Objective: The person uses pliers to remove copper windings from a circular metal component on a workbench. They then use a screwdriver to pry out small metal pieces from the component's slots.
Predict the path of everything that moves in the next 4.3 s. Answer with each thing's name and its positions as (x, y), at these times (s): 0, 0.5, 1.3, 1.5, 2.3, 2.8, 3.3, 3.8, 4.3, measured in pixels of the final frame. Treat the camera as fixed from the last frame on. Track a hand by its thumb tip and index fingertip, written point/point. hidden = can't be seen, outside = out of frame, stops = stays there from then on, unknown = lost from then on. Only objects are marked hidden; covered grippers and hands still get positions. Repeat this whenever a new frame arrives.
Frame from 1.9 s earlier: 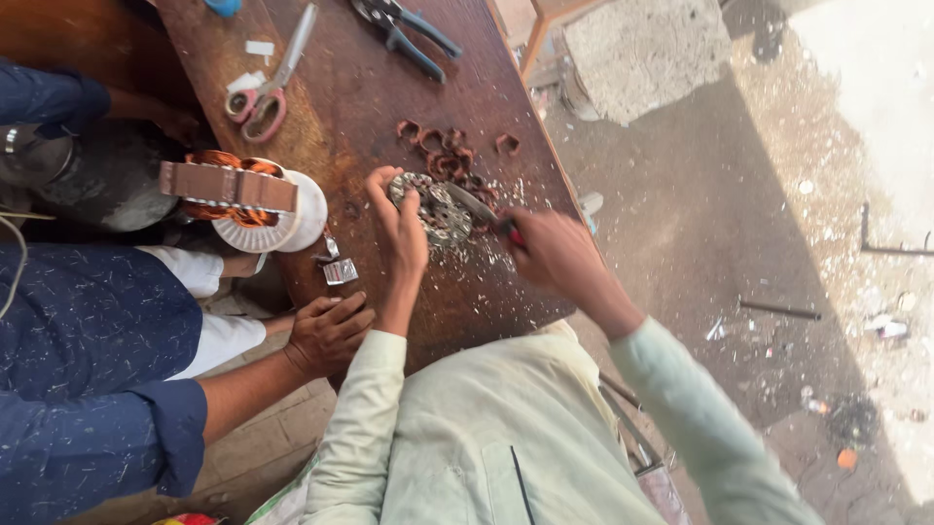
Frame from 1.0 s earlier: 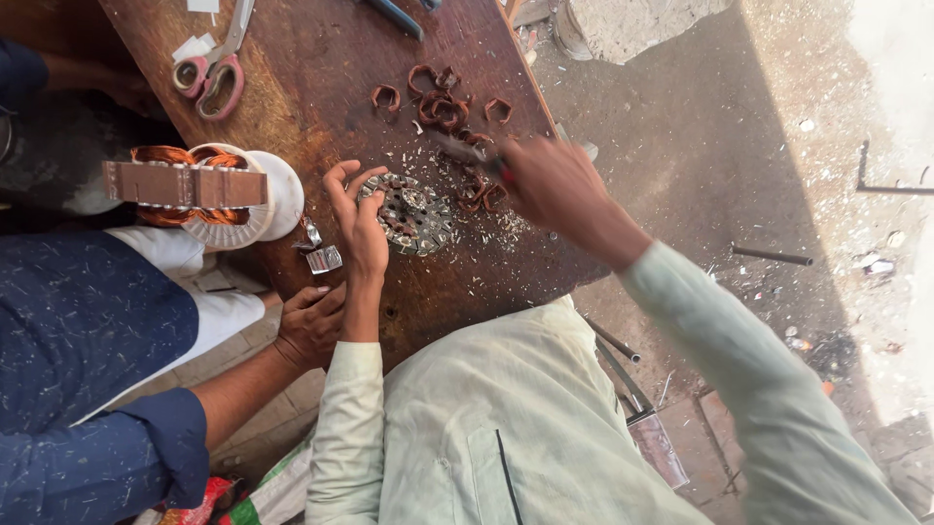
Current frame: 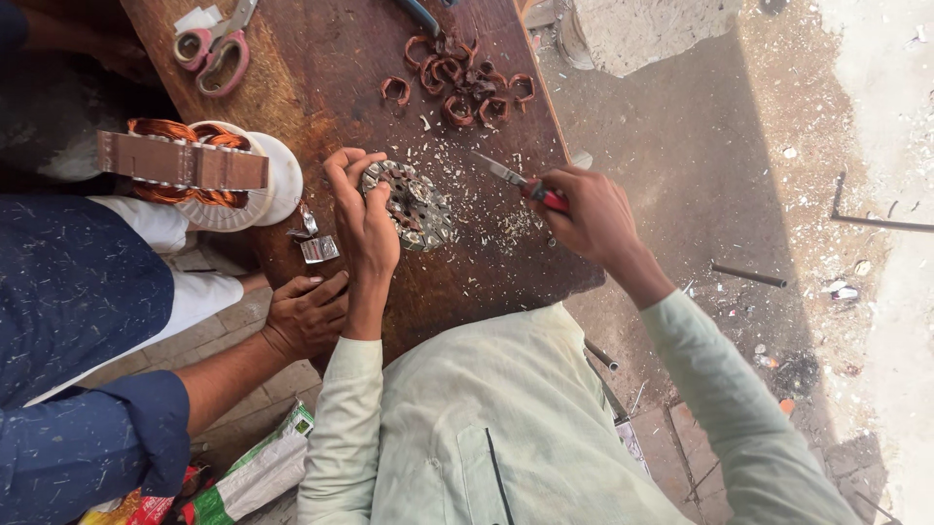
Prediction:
red-handled pliers: (531, 188) (530, 117) (498, 276) (497, 275) (501, 269) (511, 227) (524, 221) (504, 212) (499, 275)
small copper coil: hidden hidden hidden hidden (448, 248) (468, 199) (476, 186) (432, 140) (432, 140)
left hand: (380, 187)/(363, 158) (383, 194)/(368, 167) (386, 194)/(367, 167) (399, 213)/(383, 189) (356, 165)/(373, 157) (357, 161)/(375, 155) (380, 176)/(390, 166) (387, 192)/(395, 177) (395, 205)/(385, 169)
right hand: (540, 205)/(538, 198) (535, 147)/(550, 147) (519, 310)/(498, 297) (513, 308)/(500, 300) (514, 299)/(513, 292) (513, 247)/(517, 252) (530, 243)/(530, 249) (504, 236)/(505, 236) (510, 300)/(497, 294)

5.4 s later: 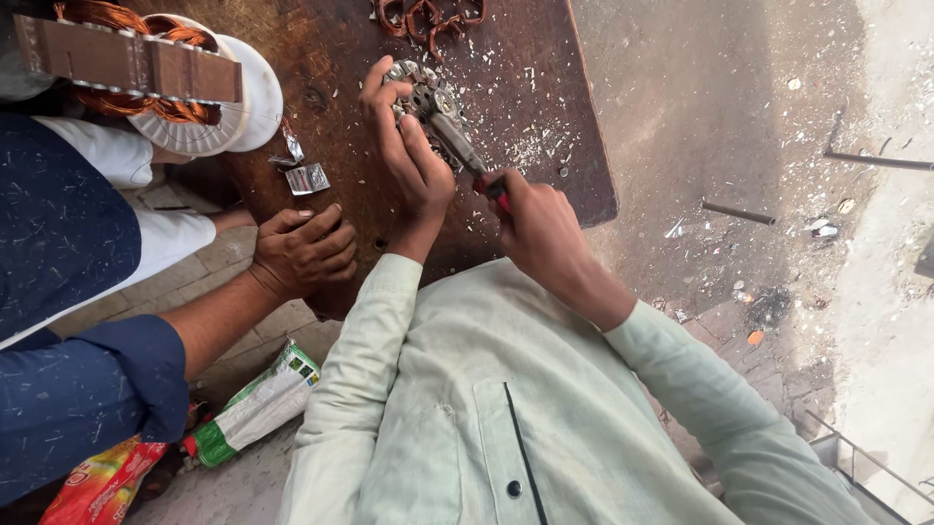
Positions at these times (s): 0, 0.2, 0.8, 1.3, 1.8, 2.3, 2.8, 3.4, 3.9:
red-handled pliers: (479, 171) (474, 159) (507, 198) (571, 165) (484, 95) (463, 72) (525, 62) outside (543, 155)
left hand: (406, 116)/(411, 86) (402, 116)/(410, 85) (406, 67)/(393, 48) (398, 82)/(407, 64) (398, 85)/(405, 67) (401, 92)/(408, 74) (403, 90)/(410, 75) (405, 92)/(413, 74) (386, 78)/(391, 57)
right hand: (499, 206)/(491, 182) (482, 199)/(486, 185) (515, 227)/(503, 218) (564, 189)/(559, 174) (487, 115)/(491, 112) (466, 95)/(474, 97) (516, 80)/(526, 81) (518, 4)/(529, 8) (544, 175)/(528, 158)

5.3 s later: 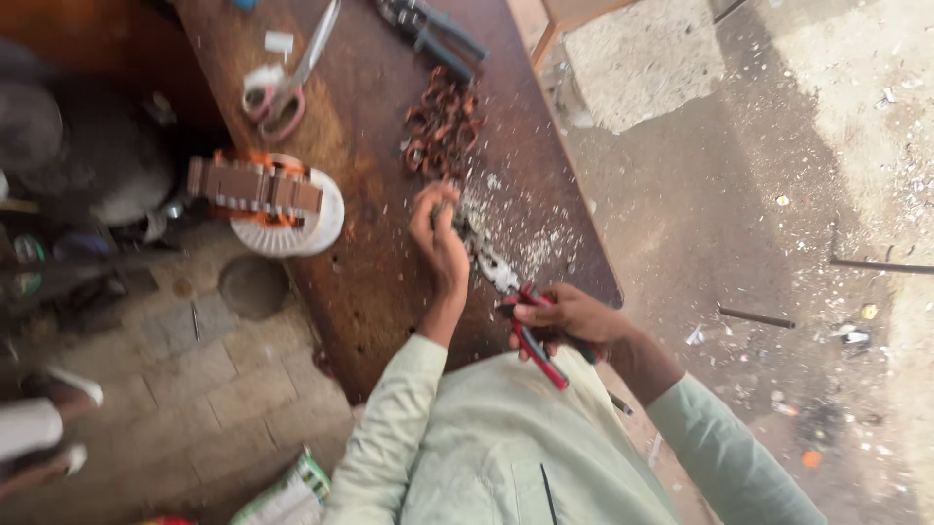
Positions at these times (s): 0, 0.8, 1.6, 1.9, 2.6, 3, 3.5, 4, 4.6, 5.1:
red-handled pliers: (518, 299) (500, 291) (483, 183) (526, 267) (508, 298) (498, 294) (514, 279) (477, 193) (483, 179) (529, 231)
round slotted metal stator core: (467, 232) (458, 221) (451, 224) (458, 227) (469, 234) (462, 234) (449, 235) (455, 243) (451, 239) (433, 275)
left hand: (446, 207)/(454, 198) (432, 206)/(439, 197) (433, 212)/(440, 197) (435, 206)/(437, 194) (440, 206)/(458, 192) (439, 206)/(455, 193) (425, 221)/(439, 210) (423, 224)/(441, 217) (426, 230)/(439, 224) (392, 246)/(319, 238)
right hand: (517, 311)/(511, 319) (502, 307)/(483, 307) (493, 196)/(484, 178) (535, 283)/(519, 263) (510, 314)/(511, 316) (497, 306)/(508, 305) (507, 290)/(503, 281) (478, 192)/(474, 189) (497, 190)/(494, 185) (530, 237)/(514, 223)

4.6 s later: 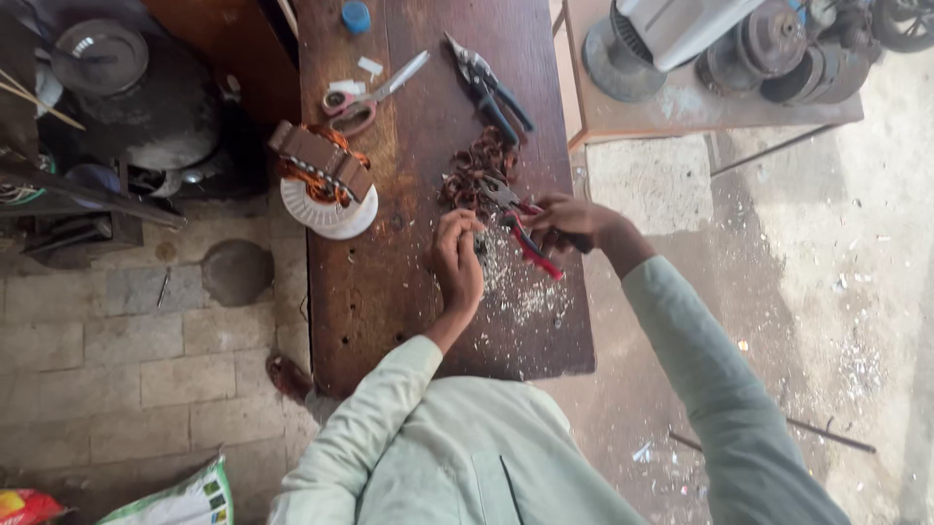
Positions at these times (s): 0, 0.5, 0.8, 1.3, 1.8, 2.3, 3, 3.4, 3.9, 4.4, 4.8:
red-handled pliers: (517, 216) (549, 265) (543, 307) (529, 327) (525, 326) (520, 325) (529, 307) (538, 205) (550, 222) (541, 212) (544, 223)
round slotted metal stator core: (482, 252) (484, 251) (484, 251) (500, 247) (501, 248) (498, 240) (502, 240) stops
left hand: (463, 238)/(475, 236) (455, 219)/(406, 190) (467, 181)/(469, 162) (492, 212)/(497, 191) (496, 216)/(500, 198) (493, 221)/(498, 203) (490, 219)/(491, 200) (489, 218)/(489, 194) (486, 202)/(492, 196) (485, 201)/(492, 197) (485, 200)/(494, 189)
right hand: (527, 227)/(524, 225) (550, 268)/(536, 257) (546, 316)/(536, 298) (535, 338)/(522, 331) (531, 332)/(516, 334) (523, 333)/(517, 335) (524, 311)/(527, 307) (546, 227)/(547, 216) (549, 240)/(545, 236) (555, 220)/(551, 223) (575, 235)/(559, 235)

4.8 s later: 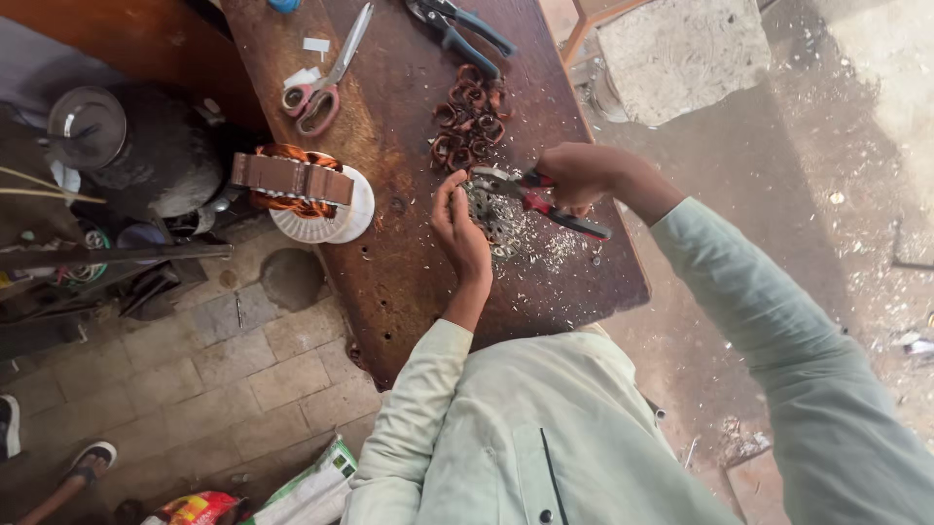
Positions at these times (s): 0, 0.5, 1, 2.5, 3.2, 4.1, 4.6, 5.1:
red-handled pliers: (530, 190) (564, 273) (543, 298) (531, 296) (528, 300) (506, 144) (559, 284) (551, 294)
left hand: (454, 189)/(463, 172) (464, 199)/(472, 176) (477, 206)/(478, 192) (482, 209)/(487, 199) (478, 211)/(483, 196) (467, 211)/(469, 201) (475, 181)/(477, 170) (479, 178)/(495, 170)
right hand: (566, 195)/(550, 198) (569, 304)/(547, 287) (574, 329)/(548, 312) (540, 317)/(536, 316) (537, 328)/(530, 316) (516, 162)/(502, 165) (580, 299)/(566, 296) (568, 310)/(557, 303)

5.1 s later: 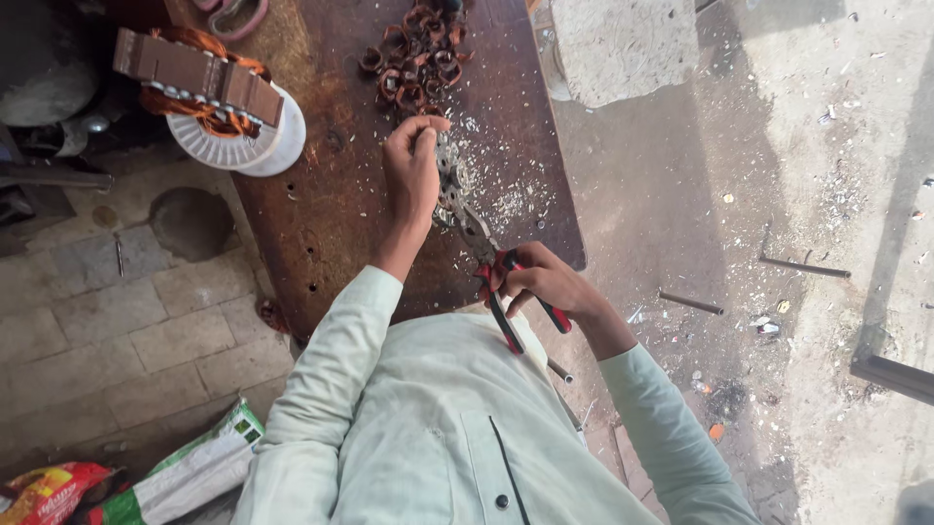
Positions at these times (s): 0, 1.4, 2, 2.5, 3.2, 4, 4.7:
red-handled pliers: (493, 265) (481, 263) (514, 239) (495, 230) (417, 100) (450, 116) (462, 246)
round slotted metal stator core: (447, 181) (442, 186) (467, 202) (472, 214) (381, 184) (391, 174) (394, 169)
left hand: (426, 132)/(445, 125) (421, 141)/(436, 137) (425, 142)/(444, 140) (448, 165)/(454, 169) (354, 155)/(353, 143) (367, 148)/(370, 141) (371, 151)/(383, 143)
right hand: (510, 283)/(498, 275) (493, 285)/(481, 278) (540, 227)/(528, 214) (306, 187)/(290, 177) (433, 137)/(406, 120) (475, 147)/(460, 142) (479, 265)/(465, 259)

